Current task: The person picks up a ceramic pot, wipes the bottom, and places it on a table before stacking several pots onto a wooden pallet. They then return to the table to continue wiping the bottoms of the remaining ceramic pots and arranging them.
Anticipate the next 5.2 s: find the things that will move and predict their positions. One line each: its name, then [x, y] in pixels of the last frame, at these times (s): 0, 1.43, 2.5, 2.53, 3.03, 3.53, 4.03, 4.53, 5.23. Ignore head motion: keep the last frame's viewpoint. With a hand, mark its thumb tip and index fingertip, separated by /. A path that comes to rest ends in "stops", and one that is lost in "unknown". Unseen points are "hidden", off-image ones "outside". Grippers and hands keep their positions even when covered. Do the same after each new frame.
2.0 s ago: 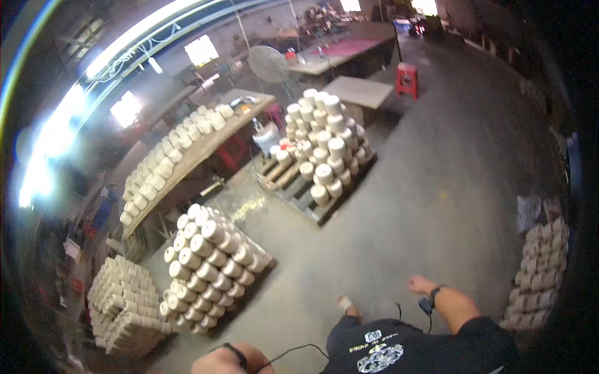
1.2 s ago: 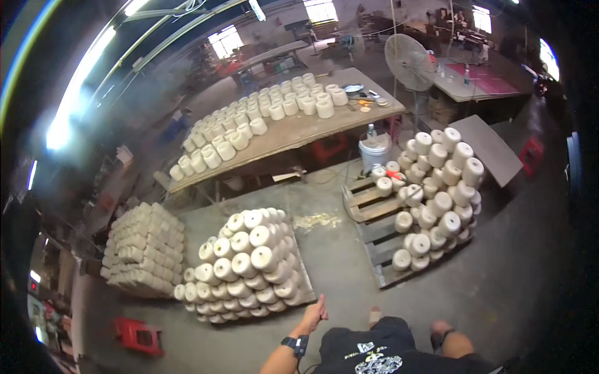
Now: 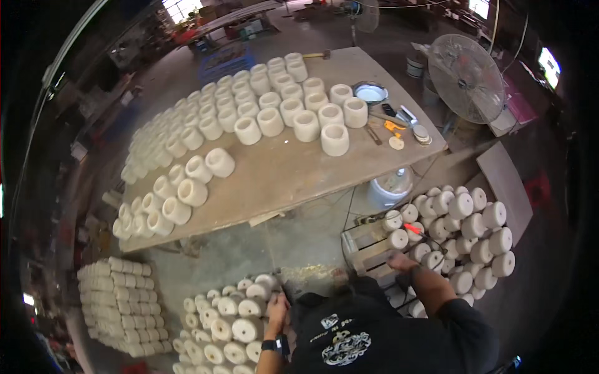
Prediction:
white ceramic pot with dark stain: [220, 163] [225, 158] [217, 124] [217, 123] [224, 85] [233, 74] [239, 76] [224, 166] [218, 188]
left hand: [283, 293]/[289, 301] [229, 185]/[221, 159] [200, 146]/[218, 138] [199, 146]/[217, 138] [198, 101]/[222, 95] [209, 96]/[231, 89] [220, 103]/[237, 100] [229, 186]/[210, 163] [236, 200]/[223, 181]
right hand: [389, 264]/[391, 264] [341, 165]/[357, 139] [350, 167]/[361, 138] [351, 167]/[361, 138] [256, 94]/[265, 72] [250, 90]/[254, 71] [253, 88]/[258, 76] [334, 153]/[351, 131] [358, 140]/[341, 144]

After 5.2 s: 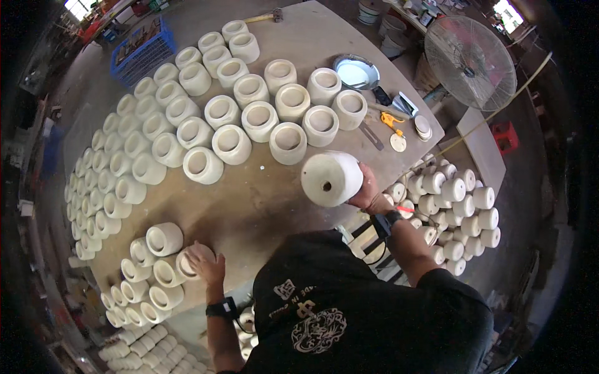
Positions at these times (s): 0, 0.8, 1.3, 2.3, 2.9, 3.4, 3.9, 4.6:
white ceramic pot: [331, 179] [292, 209] [245, 227] [196, 296] stops
white ceramic pot: [203, 165] [203, 165] [203, 165] [214, 163] [213, 228] [206, 239] [208, 238] [188, 211]
left hand: [220, 257]/[194, 242] [241, 209]/[259, 201] [244, 238]/[241, 235] [204, 298]/[205, 294] [205, 298]/[209, 292] [228, 303]/[237, 297] [213, 279]/[189, 272] [246, 285]/[245, 279]
right hand: [361, 160]/[336, 162] [318, 173]/[289, 184] [261, 242]/[242, 208] [235, 168]/[228, 152] [233, 191]/[223, 200] [213, 199]/[200, 220] [211, 203]/[202, 233] [192, 219]/[194, 194]

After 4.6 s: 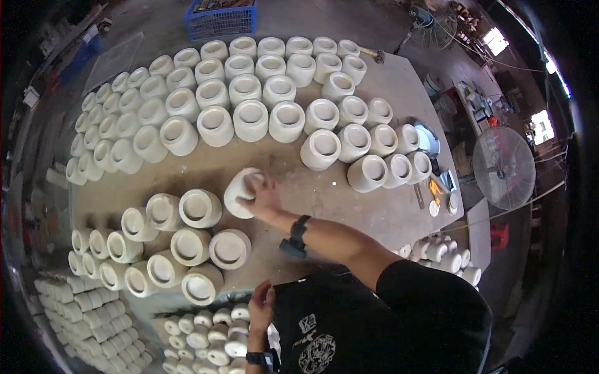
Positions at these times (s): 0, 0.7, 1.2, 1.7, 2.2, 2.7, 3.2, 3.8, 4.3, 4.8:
white ceramic pot: [320, 150] [318, 148] [307, 190] [318, 224] [319, 235] [280, 260] [255, 286] [254, 299] [258, 306] [277, 322]
white ceramic pot: [367, 173] [367, 173] [367, 173] [367, 173] [367, 173] [367, 173] [364, 174] [330, 207] [347, 236] [342, 258]
left hand: [272, 290]/[268, 283] [261, 283]/[255, 277] [272, 271]/[263, 262] [322, 258]/[282, 217] [289, 259]/[285, 236] [280, 271]/[270, 256] [259, 296]/[246, 282] [255, 315]/[249, 297] [256, 320]/[249, 303] [279, 335]/[266, 319]
right hand: [239, 202]/[250, 177] [310, 167]/[324, 131] [305, 185]/[306, 173] [333, 202]/[305, 206] [329, 256]/[321, 205] [330, 215]/[329, 184] [361, 183]/[374, 151] [347, 190]/[331, 193] [352, 193]/[306, 212] [347, 237]/[301, 228]

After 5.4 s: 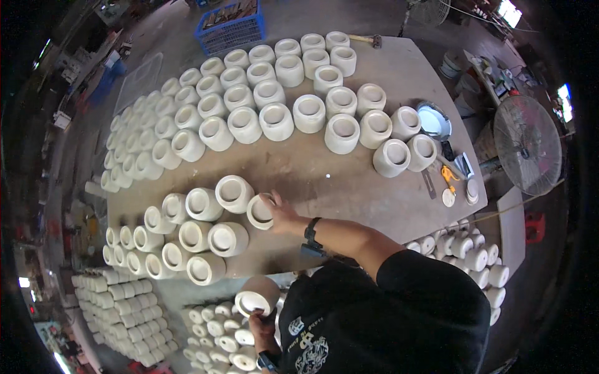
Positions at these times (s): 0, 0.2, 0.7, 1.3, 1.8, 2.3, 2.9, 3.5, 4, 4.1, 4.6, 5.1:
white ceramic pot: [257, 297] [269, 284] [341, 235] stops
white ceramic pot: [391, 157] [391, 157] [387, 155] [352, 187] [311, 226] [263, 259] [248, 269] stops
white ceramic pot: [342, 134] [342, 134] [342, 134] [342, 134] [342, 134] [342, 134] [337, 133] [325, 169] [319, 219] [315, 220] [276, 246] [278, 245]
left hand: [260, 312]/[258, 300] [266, 302]/[268, 292] [328, 245]/[320, 234] [290, 246]/[292, 244] [278, 237]/[297, 228] [268, 264]/[268, 259] [243, 278]/[238, 275] [251, 265]/[236, 254] [311, 247]/[285, 214] [302, 248]/[281, 220] [282, 269]/[251, 254] [277, 273]/[255, 251]
right hand: [269, 231]/[265, 195] [260, 236]/[260, 201] [380, 175]/[390, 137] [370, 171]/[349, 174] [330, 207]/[312, 207] [280, 275]/[252, 247] [332, 151]/[344, 115] [340, 161]/[328, 157] [344, 189]/[320, 197] [336, 198]/[316, 203] [292, 265]/[267, 237] [330, 242]/[316, 217]

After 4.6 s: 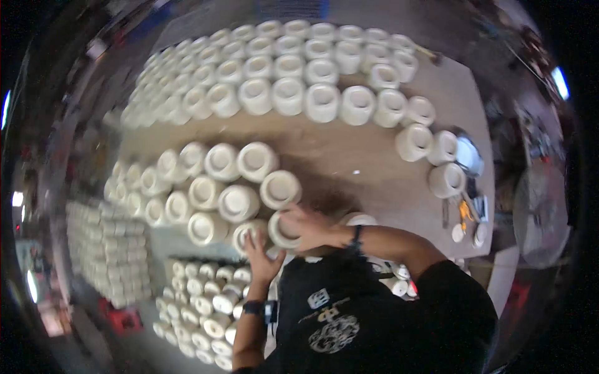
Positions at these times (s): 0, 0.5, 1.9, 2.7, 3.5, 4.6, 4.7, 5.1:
white ceramic pot: [359, 226] [356, 230] [429, 231] stops
white ceramic pot: [446, 180] [446, 180] [407, 195] [366, 222] [341, 190] stops
cream ceramic pot: [414, 142] [414, 142] [414, 142] [414, 142] [414, 142] [406, 145] [404, 145] [398, 154]
left hand: [284, 251]/[259, 229] [276, 253]/[262, 226] [279, 251]/[263, 226] [362, 254]/[342, 201] [313, 241]/[307, 229] [309, 249]/[304, 237] stops
right hand: [296, 250]/[280, 216] [336, 238]/[332, 210] [423, 189]/[404, 187] [380, 201]/[349, 203] [328, 211]/[341, 177] [405, 161]/[406, 126] [406, 162]/[405, 126] [395, 163]/[409, 135]

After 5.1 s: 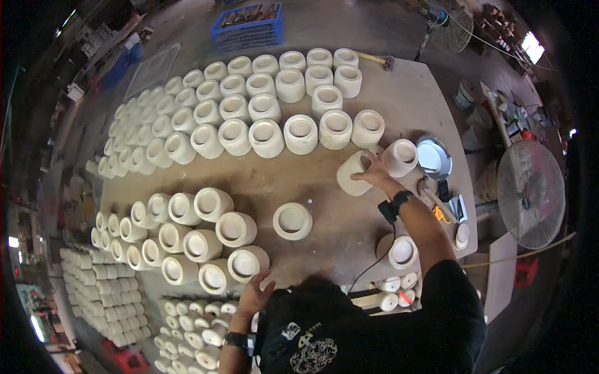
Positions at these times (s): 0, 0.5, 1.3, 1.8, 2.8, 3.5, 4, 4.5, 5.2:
cream ceramic pot: [357, 173] [337, 212] [295, 257] [290, 264] stops
white ceramic pot: [400, 157] [400, 157] [400, 157] [400, 157] [330, 209] [338, 223] [327, 238] stops
white ceramic pot: [368, 128] [368, 128] [368, 128] [368, 128] [368, 128] [368, 128] [368, 128] [366, 127] [367, 154]
left hand: [274, 284]/[268, 274] [274, 275]/[269, 264] [273, 266]/[262, 248] [254, 263]/[247, 248] [255, 259]/[251, 250] [234, 280]/[229, 271] [257, 264]/[230, 244] [252, 271]/[225, 249] [251, 274]/[226, 251]
right hand: [357, 181]/[368, 149] [351, 198]/[321, 206] [300, 267]/[287, 248] [369, 164]/[381, 148] [357, 195]/[331, 192] [358, 210]/[331, 219] [320, 255]/[332, 221] [359, 147]/[370, 122] [367, 154]/[380, 139]

